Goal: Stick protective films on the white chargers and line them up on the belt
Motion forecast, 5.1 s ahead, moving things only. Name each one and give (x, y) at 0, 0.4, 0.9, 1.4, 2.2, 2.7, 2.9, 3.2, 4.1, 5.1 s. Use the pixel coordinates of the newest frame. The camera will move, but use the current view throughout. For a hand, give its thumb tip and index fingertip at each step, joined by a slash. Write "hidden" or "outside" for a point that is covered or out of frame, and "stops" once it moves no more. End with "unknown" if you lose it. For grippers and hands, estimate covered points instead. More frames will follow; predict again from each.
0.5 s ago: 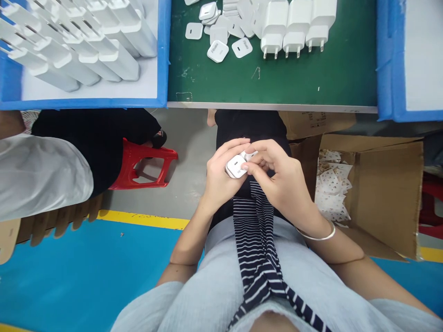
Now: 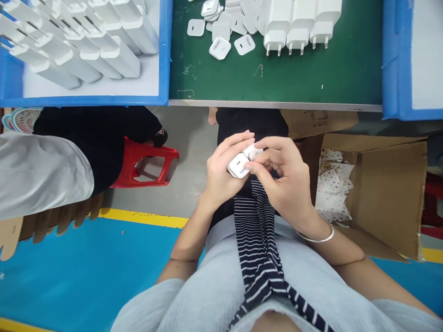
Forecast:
white charger: (238, 166) (242, 168) (239, 169) (238, 171) (100, 115) (98, 86) (112, 71) (125, 72) stops
white charger: (253, 153) (259, 156) (259, 160) (261, 158) (161, 76) (126, 66) (133, 50) hidden hidden hidden
pair of white chargers: hidden hidden hidden hidden outside outside outside outside outside (211, 133)
left hand: (257, 160)/(261, 144) (262, 163)/(267, 146) (266, 170)/(269, 148) (269, 170)/(269, 145) (121, 118)/(86, 97) (121, 98)/(108, 81) (130, 90)/(120, 68) (123, 61)/outside (255, 162)/(265, 153) (234, 132)/(217, 106)
right hand: (249, 165)/(253, 153) (246, 164)/(262, 142) (277, 150)/(274, 139) (250, 169)/(256, 130) (154, 50)/(135, 49) (140, 73)/(101, 44) (130, 62)/(93, 26) (263, 59)/(251, 46) outside (228, 160)/(229, 116)

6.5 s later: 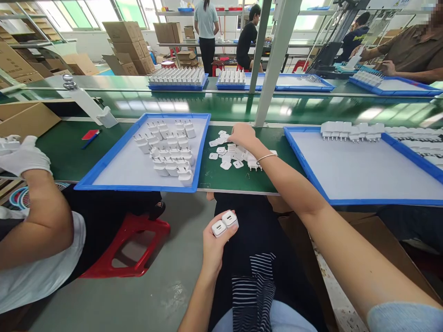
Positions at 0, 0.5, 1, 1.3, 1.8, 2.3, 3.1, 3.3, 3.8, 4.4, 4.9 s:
pair of white chargers: (224, 223) (226, 209) (245, 221) (250, 223) (257, 228) (250, 224) (256, 224) (259, 226) (257, 226) (253, 224) (255, 229)
small stack of white films: (229, 140) (250, 167) (257, 203) (262, 204) (265, 207) (262, 210) (250, 204) (252, 205) (250, 206) (250, 203) (254, 207)
white square film: hidden hidden hidden hidden hidden (276, 218) (270, 220) (269, 217) (264, 216) (262, 218) (265, 224)
left hand: (238, 225)/(231, 212) (243, 218)/(241, 196) (266, 240)/(261, 213) (274, 244)/(268, 216) (278, 246)/(275, 219) (267, 245)/(268, 222) (272, 227)/(265, 207) (272, 227)/(267, 208) (268, 226)/(264, 208) (273, 229)/(264, 206) (277, 239)/(269, 213)
right hand: (229, 140)/(231, 138) (250, 172)/(246, 166) (265, 208)/(256, 204) (272, 210)/(264, 205) (271, 207)/(259, 202) (280, 225)/(268, 217) (270, 228)/(272, 220) (267, 226)/(270, 222) (266, 225)/(265, 227) (277, 217)/(271, 204) (266, 208)/(262, 202)

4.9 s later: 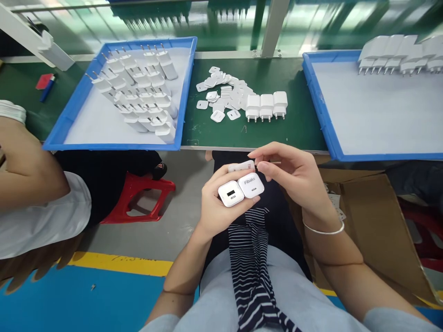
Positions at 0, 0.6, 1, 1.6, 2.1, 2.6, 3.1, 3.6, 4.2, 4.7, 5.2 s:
white square film: hidden hidden hidden hidden hidden (253, 164) (275, 148) (241, 198) stops
left hand: (263, 200)/(257, 173) (263, 196)/(260, 173) (263, 198)/(258, 172) (258, 192)/(257, 173) (261, 204)/(262, 181) (261, 205)/(257, 177) (264, 203)/(262, 179) (265, 202)/(257, 199) (263, 201)/(258, 190) (262, 200)/(258, 196) (261, 199)/(259, 194)
right hand: (254, 168)/(250, 160) (255, 181)/(261, 164) (254, 178)/(256, 163) (237, 186)/(252, 166) (249, 167)/(253, 170) (251, 169)/(253, 165) (274, 147)/(274, 145) (240, 198)/(239, 202) (240, 194)/(234, 197) (242, 194)/(244, 194) (243, 194)/(244, 194)

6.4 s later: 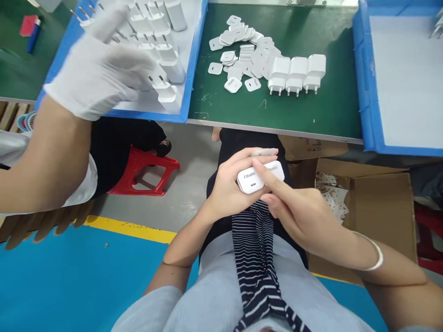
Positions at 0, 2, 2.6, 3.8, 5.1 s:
pair of white chargers: outside outside outside (380, 87) (270, 162)
small stack of white films: (264, 152) hidden hidden hidden (306, 140)
right hand: (263, 196)/(245, 170) (239, 179)/(229, 181) outside (373, 88)/(390, 64) (362, 142)/(335, 102)

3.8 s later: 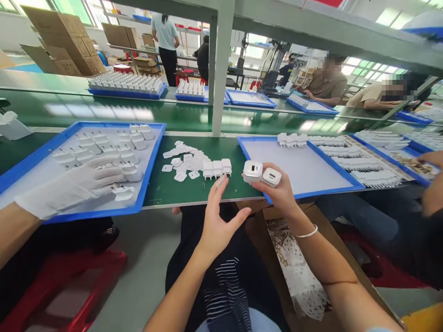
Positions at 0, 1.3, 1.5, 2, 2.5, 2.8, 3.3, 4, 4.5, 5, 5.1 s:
pair of white chargers: (262, 173) (222, 231) (226, 242) (224, 237) (225, 241) (227, 242) (226, 243) (226, 243) (226, 245) stops
white square film: hidden hidden hidden (239, 207) (236, 233) (233, 233) (232, 232) (233, 235) stops
left hand: (246, 209)/(229, 179) (241, 248)/(238, 219) (241, 259)/(240, 230) (241, 254)/(237, 225) (236, 241)/(234, 219) (234, 241)/(234, 220) stops
right hand: (250, 181)/(254, 169) (251, 210)/(236, 190) (233, 220)/(229, 218) (245, 205)/(242, 208) (238, 229)/(232, 221) (236, 231)/(230, 220) (233, 230)/(229, 220) (236, 233)/(232, 223) (233, 233)/(233, 224) (231, 235)/(235, 229) (231, 234)/(235, 229)

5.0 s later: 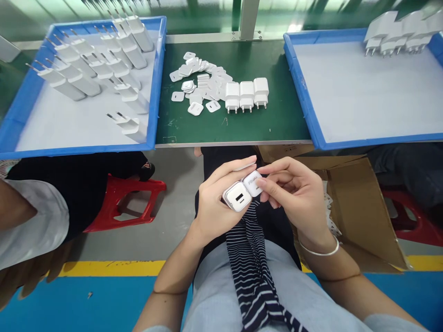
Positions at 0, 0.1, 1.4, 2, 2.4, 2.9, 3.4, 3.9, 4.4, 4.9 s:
pair of white chargers: (244, 191) (244, 191) (239, 189) (243, 198) (238, 191) (236, 185) (237, 186) (239, 188) stops
white square film: (254, 184) (254, 184) (250, 184) (254, 195) (247, 187) hidden hidden hidden hidden hidden
white square film: hidden hidden hidden (246, 173) (263, 160) (242, 192) (237, 192) (239, 194) stops
left hand: (256, 191)/(262, 169) (256, 191)/(263, 169) (261, 197)/(260, 171) (256, 206)/(263, 185) (254, 200)/(255, 174) (248, 186)/(248, 166) (250, 188)/(247, 167) (249, 186)/(250, 167) (255, 190)/(254, 170) (249, 186)/(254, 170)
right hand: (254, 182)/(259, 176) (254, 181)/(259, 176) (245, 198)/(255, 176) (250, 170)/(252, 171) (268, 158)/(269, 161) (245, 190)/(243, 181) (242, 192)/(241, 184) (242, 192)/(243, 186) stops

